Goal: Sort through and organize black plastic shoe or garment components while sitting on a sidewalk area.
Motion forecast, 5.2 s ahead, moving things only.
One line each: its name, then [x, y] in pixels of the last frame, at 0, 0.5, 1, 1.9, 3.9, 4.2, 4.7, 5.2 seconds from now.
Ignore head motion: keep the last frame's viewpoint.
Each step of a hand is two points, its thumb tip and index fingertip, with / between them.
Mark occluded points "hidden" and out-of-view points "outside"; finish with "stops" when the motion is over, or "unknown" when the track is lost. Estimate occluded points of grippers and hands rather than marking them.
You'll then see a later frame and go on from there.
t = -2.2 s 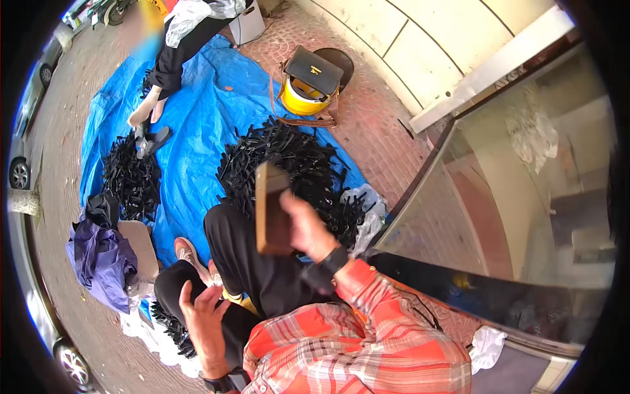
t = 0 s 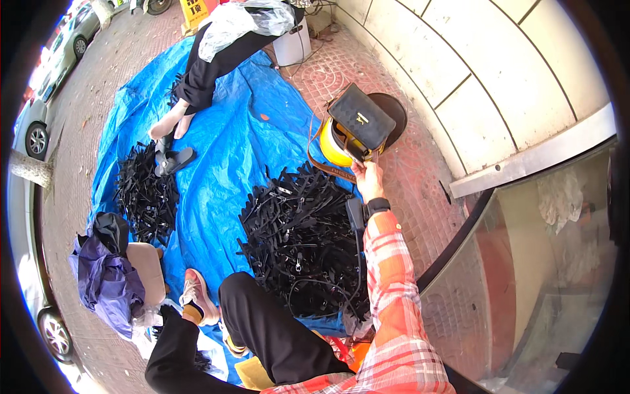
phone in brown case: [356, 153] [319, 150] hidden hidden hidden hidden hidden hidden
translucent plastic bag with green print: [358, 325] [358, 325] [358, 325] [358, 325] [351, 327] [329, 327] [284, 380] outside
left hand: outside outside outside/[182, 389] outside/[240, 392] [202, 389]/[204, 387] [196, 393]/[197, 390] outside/[188, 390] [187, 369]/[188, 350]
right hand: [352, 160]/[350, 161] [338, 162]/[342, 166] [332, 201]/[329, 198] [225, 348]/[215, 337] [373, 291]/[370, 284] [387, 293]/[385, 283] [375, 320]/[348, 296] [284, 346]/[275, 328]

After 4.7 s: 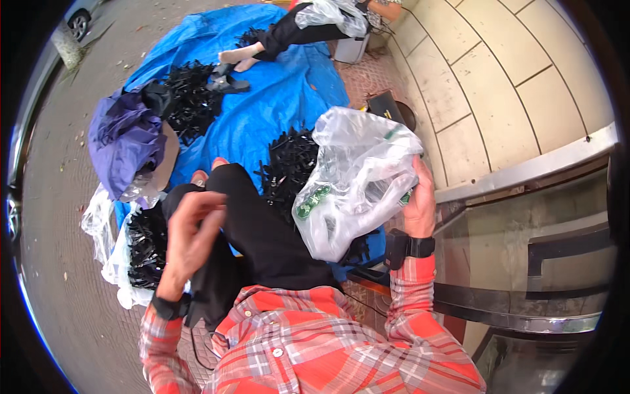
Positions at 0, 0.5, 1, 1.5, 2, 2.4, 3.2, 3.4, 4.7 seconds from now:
translucent plastic bag with green print: [354, 179] [315, 180] [280, 161] [312, 155] [325, 122] [268, 103] [266, 159] [237, 147] [244, 186]
left hand: [222, 213]/[221, 199] [262, 157]/[273, 146] [208, 149]/[227, 129] [233, 192]/[235, 173] [251, 244]/[254, 183] [240, 147]/[235, 124] [211, 176]/[211, 147] [184, 144]/[197, 139] [185, 193]/[154, 147]
right hand: [417, 156]/[402, 146] [372, 145]/[373, 131] [298, 194]/[293, 185] [333, 148]/[330, 134] [335, 96]/[348, 72] [227, 154]/[218, 131] [308, 153]/[324, 128] [340, 155]/[357, 139] [346, 154]/[321, 150]

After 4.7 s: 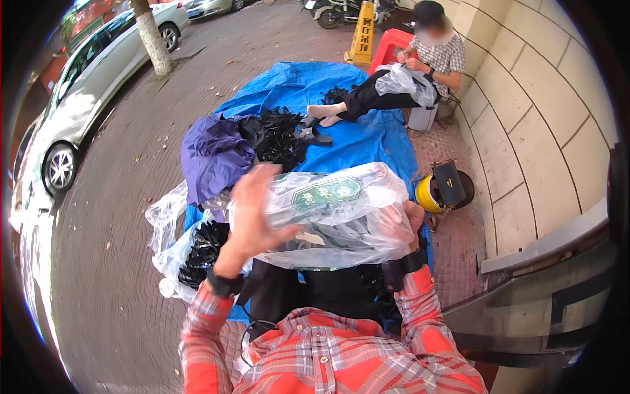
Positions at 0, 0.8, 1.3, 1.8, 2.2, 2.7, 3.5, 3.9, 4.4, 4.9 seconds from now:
translucent plastic bag with green print: [330, 217] [341, 188] [357, 197] [275, 162] [194, 297] [221, 328] [242, 212] [299, 161] [309, 159] [304, 199]
left hand: [280, 211]/[267, 169] [286, 134]/[288, 137] [325, 162]/[327, 153] [242, 262]/[249, 255] [201, 362]/[202, 352] [224, 367]/[220, 358] [211, 286]/[201, 273] [237, 210]/[234, 187] [263, 130]/[272, 136] [275, 179]/[276, 179]
right hand: [408, 207]/[390, 200] [332, 208]/[332, 192] [360, 196]/[357, 193] [291, 211]/[282, 196] [216, 315]/[201, 300] [237, 340]/[215, 329] [262, 219]/[251, 203] [328, 156]/[326, 130] [337, 185]/[325, 171] [317, 204]/[321, 193]

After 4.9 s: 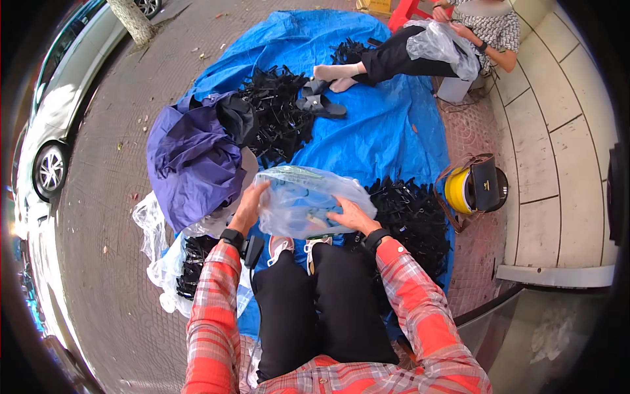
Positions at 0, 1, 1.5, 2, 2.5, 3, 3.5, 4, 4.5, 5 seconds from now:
translucent plastic bag with green print: [310, 200] [282, 213] [299, 209] [291, 206] [290, 200] [296, 198] [297, 203] stops
left hand: [269, 187]/[271, 183] [278, 223]/[263, 204] [295, 239]/[298, 224] [285, 231]/[282, 212] [278, 226]/[277, 213] [265, 221]/[254, 206] [250, 226]/[240, 226] [247, 237]/[233, 225] [234, 250]/[228, 242] [195, 256]/[192, 245]
right hand: [328, 214]/[332, 195] [295, 249]/[292, 237] [312, 194]/[323, 176] [303, 223]/[298, 197] [306, 213]/[305, 203] [333, 258]/[331, 255] [372, 231]/[372, 224] [419, 249]/[430, 229] [407, 255]/[418, 234] [423, 265]/[420, 255]

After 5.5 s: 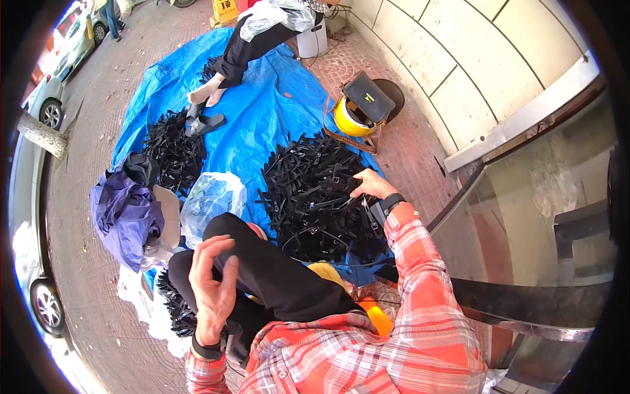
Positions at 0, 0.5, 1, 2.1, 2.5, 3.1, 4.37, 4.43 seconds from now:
bunch of black straps with metal buckles: hidden [355, 180] [335, 176] [313, 190] [321, 199] [286, 206] [268, 217] [271, 216]
small bundle of black straps: hidden hidden hidden hidden hidden [312, 200] [300, 213] [302, 212]
left hand: [231, 260]/[229, 245] [286, 228]/[283, 215] [342, 201]/[337, 178] [325, 199]/[326, 190] [336, 203]/[338, 200] [286, 199]/[294, 200] [261, 201]/[268, 201] [264, 201]/[271, 201]
right hand: [353, 195]/[353, 188] [359, 190]/[355, 183] [356, 183]/[345, 177] [340, 163]/[333, 168] [362, 153]/[347, 155] [309, 211]/[306, 190] [296, 226]/[292, 205] [292, 221]/[289, 204]

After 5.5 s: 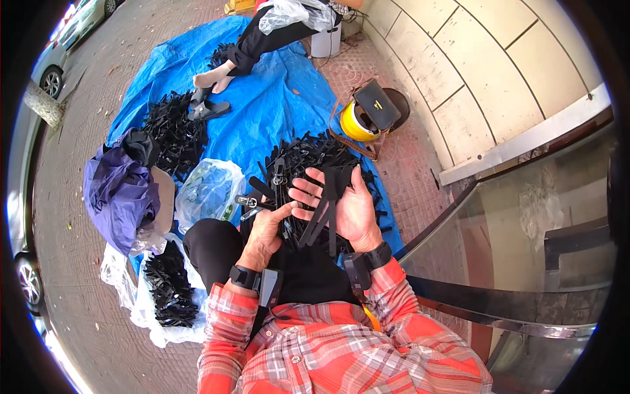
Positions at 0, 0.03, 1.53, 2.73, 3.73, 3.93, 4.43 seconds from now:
bunch of black straps with metal buckles: [274, 202] [273, 203] [281, 215] [291, 204] [297, 217] [302, 225] [296, 204]
small bundle of black straps: [329, 200] [328, 201] [321, 194] [350, 193] [297, 179] [361, 175] [328, 206]
left hand: [293, 206]/[291, 197] [293, 206]/[291, 197] [307, 214]/[302, 192] [312, 218]/[298, 193] [311, 216]/[304, 202] [302, 205]/[309, 202] [316, 220]/[303, 195]
right hand: [357, 166]/[311, 170] [357, 167]/[311, 170] [313, 164]/[317, 165] [356, 163]/[355, 163] [287, 172]/[289, 168] [367, 144]/[358, 145] [307, 212]/[314, 194]

